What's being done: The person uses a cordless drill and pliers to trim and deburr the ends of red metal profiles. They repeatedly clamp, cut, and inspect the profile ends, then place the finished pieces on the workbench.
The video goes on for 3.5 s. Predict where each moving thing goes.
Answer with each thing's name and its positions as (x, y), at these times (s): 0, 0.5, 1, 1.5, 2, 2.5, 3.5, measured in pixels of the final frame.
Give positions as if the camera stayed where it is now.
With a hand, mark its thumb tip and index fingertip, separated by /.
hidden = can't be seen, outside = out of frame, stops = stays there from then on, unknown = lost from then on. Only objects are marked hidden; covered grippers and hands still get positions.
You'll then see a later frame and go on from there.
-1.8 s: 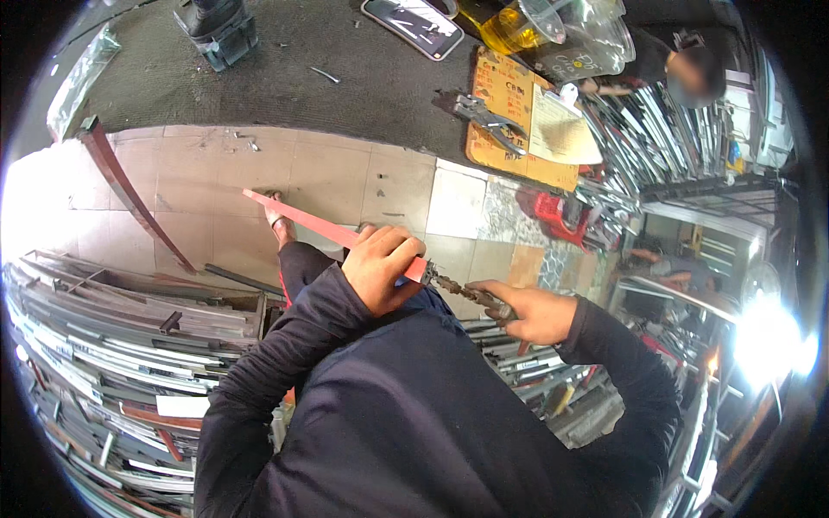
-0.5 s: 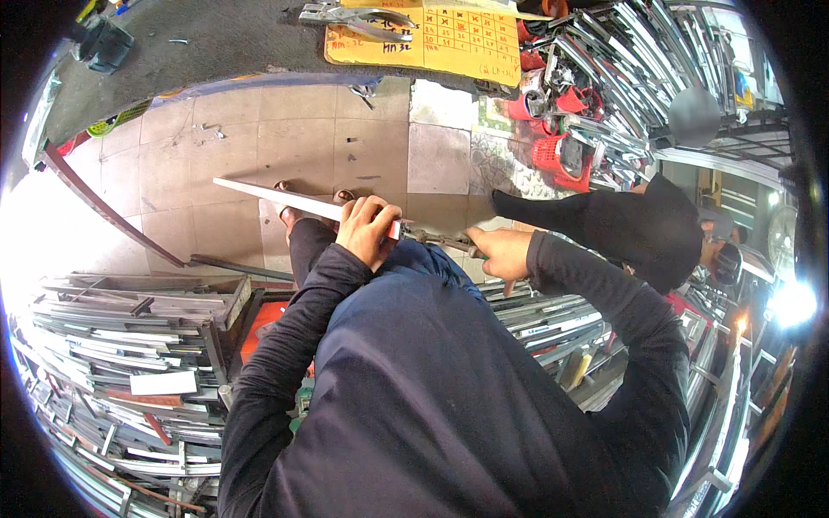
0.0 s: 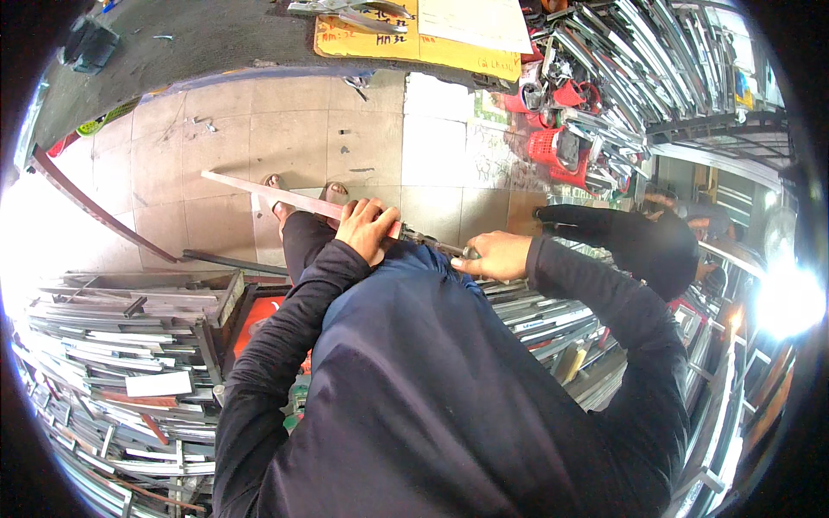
dark rusty cutting pliers: (446, 247) (449, 245) (445, 244) (444, 235) (445, 241) (445, 226) (434, 219)
left hand: (382, 239)/(393, 217) (389, 234)/(396, 216) (383, 230)/(396, 207) (394, 221)/(397, 204) (389, 229)/(399, 208) (329, 193)/(339, 197) (359, 190)/(369, 188)
right hand: (450, 264)/(476, 266) (454, 264)/(477, 263) (449, 260)/(456, 259) (454, 255)/(474, 247) (458, 259)/(478, 258) (463, 242)/(472, 242) (455, 234)/(452, 230)

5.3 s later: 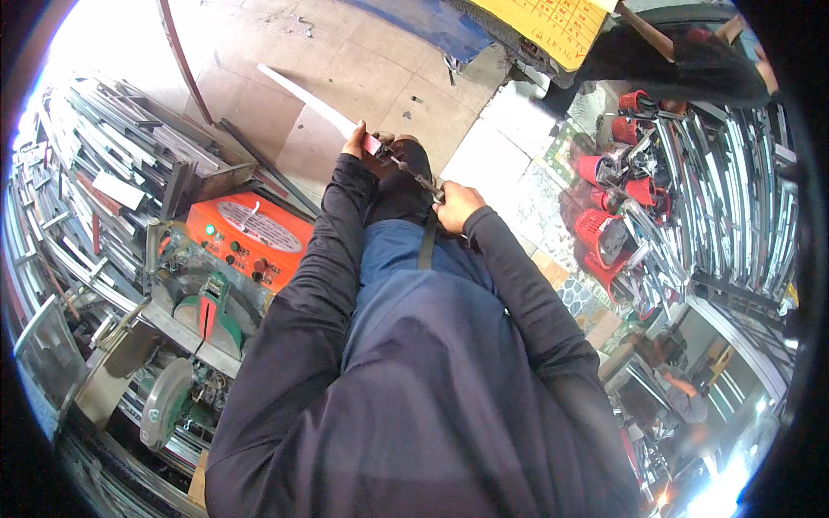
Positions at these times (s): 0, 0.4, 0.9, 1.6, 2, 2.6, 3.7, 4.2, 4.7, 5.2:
red metal profile: (321, 107) (321, 109) (325, 112) (325, 110) (334, 109) (299, 102) (289, 48) outside hidden hidden
dark rusty cutting pliers: (420, 180) (416, 183) (414, 189) (413, 189) (423, 192) (478, 208) (486, 149) (527, 156) (635, 66) (509, 133)
left hand: (359, 122)/(383, 134) (371, 129)/(390, 138) (374, 137)/(392, 140) (381, 139)/(383, 141) (379, 134)/(381, 137) (357, 121)/(363, 120) (275, 26)/(303, 34) outside outside outside
right hand: (435, 208)/(446, 196) (425, 211)/(433, 212) (408, 210)/(428, 215) (428, 211)/(438, 211) (428, 221)/(433, 218) (486, 233)/(495, 231) (475, 166)/(486, 170) (518, 146)/(515, 158) (628, 60)/(626, 68) (500, 144)/(501, 154)

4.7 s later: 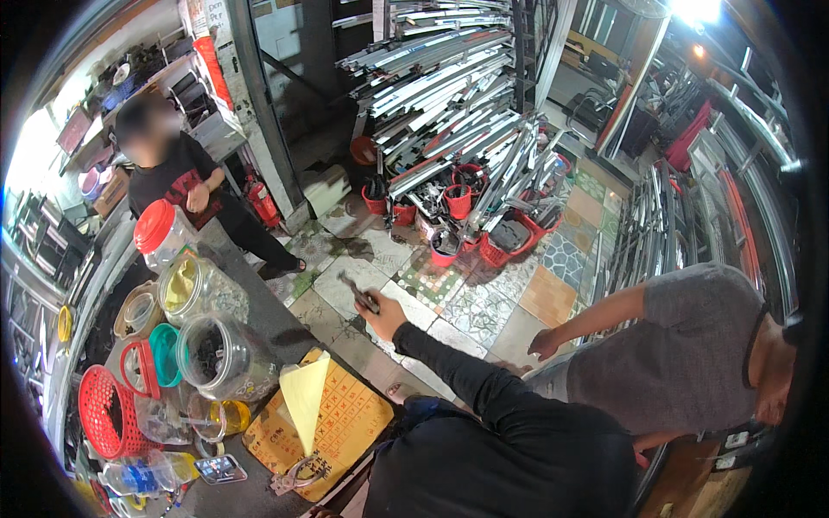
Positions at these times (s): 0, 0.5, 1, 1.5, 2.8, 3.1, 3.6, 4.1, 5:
red metal profile: hidden hidden hidden hidden outside outside outside outside (425, 490)
dark rusty cutting pliers: (361, 295) (425, 383) (411, 365) (425, 375) (439, 322) (404, 472) outside (402, 490) (521, 429)
left hand: (291, 463)/(300, 461) (302, 438)/(309, 437) (315, 430)/(319, 430) (323, 437)/(325, 435) (384, 505)/(374, 516) outside outside outside (496, 474)/(469, 460)
right hand: (358, 307)/(364, 302) (434, 395)/(441, 389) (421, 376)/(426, 375) (429, 385)/(437, 381) (434, 342)/(434, 327) (409, 449)/(365, 467) (397, 493)/outside (427, 503)/(393, 494) (548, 429)/(530, 419)

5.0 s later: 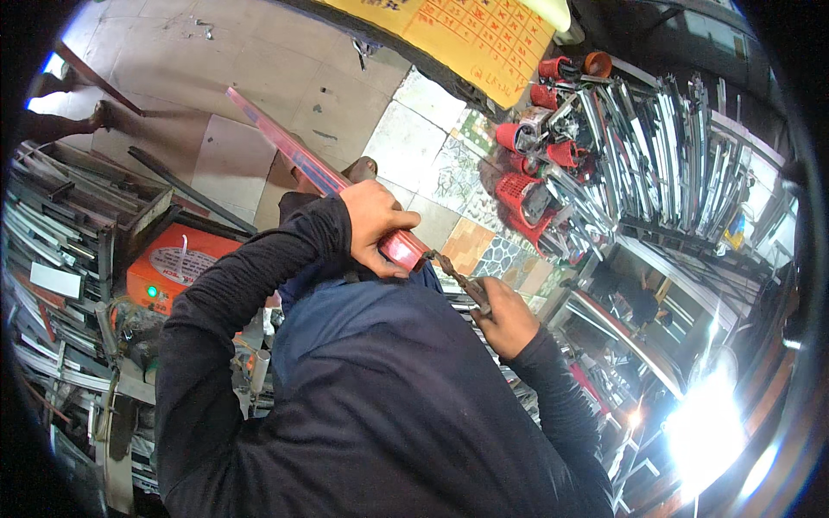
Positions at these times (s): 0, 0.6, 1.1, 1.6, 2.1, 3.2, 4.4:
red metal profile: (324, 176) (366, 179) (464, 232) (454, 253) (449, 253) (350, 201) (384, 206)
dark rusty cutting pliers: (461, 280) (459, 268) (497, 247) (514, 273) (562, 267) (468, 262) (472, 250)
left hand: (398, 274)/(404, 225) (420, 257)/(422, 216) (480, 270)/(451, 215) (472, 286)/(444, 238) (456, 265)/(453, 238) (411, 244)/(394, 206) (434, 223)/(415, 223)
right hand: (474, 314)/(480, 287) (463, 293)/(479, 274) (498, 278)/(532, 248) (529, 306)/(547, 284) (543, 297)/(543, 274) (492, 284)/(478, 259) (492, 265)/(489, 247)

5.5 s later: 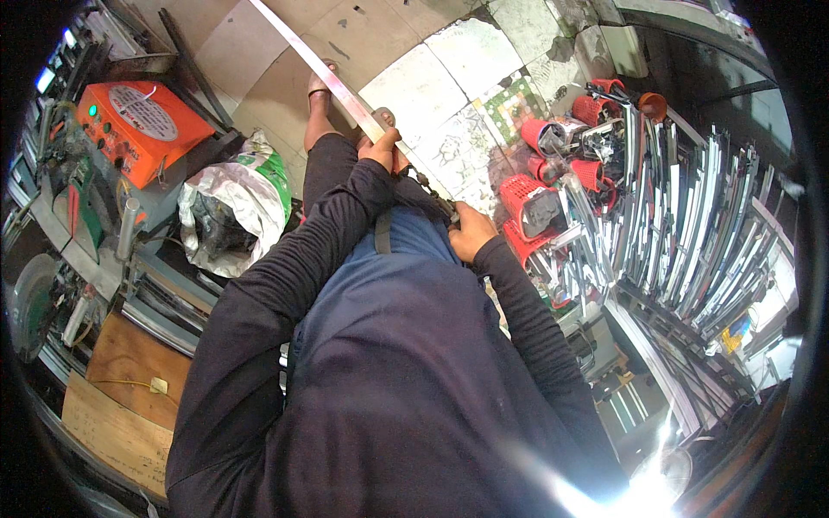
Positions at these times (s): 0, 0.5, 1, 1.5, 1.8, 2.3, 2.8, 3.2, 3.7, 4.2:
red metal profile: (337, 87) (335, 84) (330, 82) (326, 82) (326, 85) (306, 64) outside hidden hidden hidden
dark rusty cutting pliers: (439, 202) (436, 199) (427, 192) (421, 193) (425, 198) (508, 178) (494, 111) (413, 1) outside hidden
left hand: (395, 134)/(393, 140) (390, 125)/(402, 134) (379, 125)/(392, 134) (379, 132)/(382, 140) (373, 134)/(374, 142) (342, 89)/(353, 93) outside unknown
right hand: (454, 227)/(456, 211) (448, 223)/(463, 210) (436, 216)/(457, 209) (424, 220)/(441, 225) (423, 223)/(444, 231) (497, 177)/(482, 198) (469, 119)/(468, 117) (372, 17)/(389, 28) outside unknown

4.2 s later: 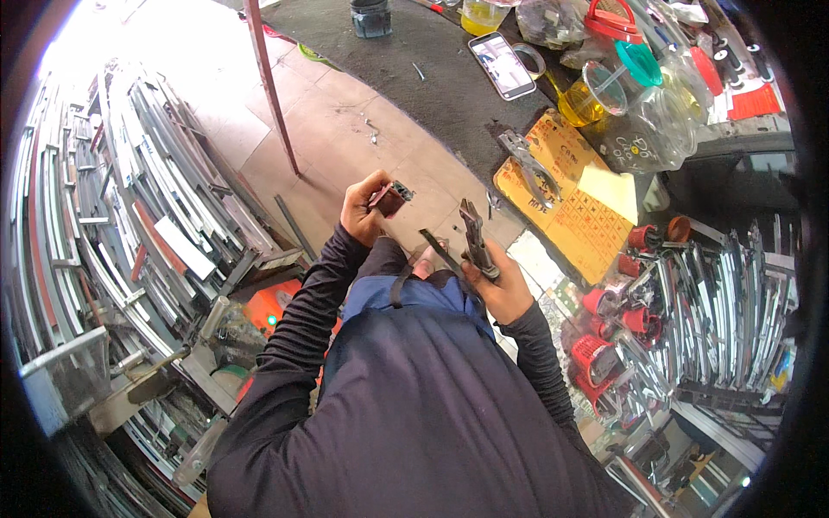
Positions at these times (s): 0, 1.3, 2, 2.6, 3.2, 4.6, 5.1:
red metal profile: (390, 198) (369, 144) (449, 195) (416, 193) (415, 170) (414, 160) (415, 157)
dark rusty cutting pliers: (477, 242) (450, 181) (524, 295) (490, 263) (447, 225) (490, 227) (465, 194)
left hand: (394, 194)/(392, 197) (361, 141)/(377, 128) (455, 196)/(458, 195) (421, 199)/(425, 197) (423, 192)/(428, 169) (428, 174)/(427, 158) (430, 164)/(425, 151)
right hand: (467, 265)/(473, 253) (429, 194)/(457, 182) (478, 291)/(500, 272) (454, 277)/(468, 275) (427, 252)/(446, 248) (436, 237)/(457, 227) (446, 218)/(473, 213)

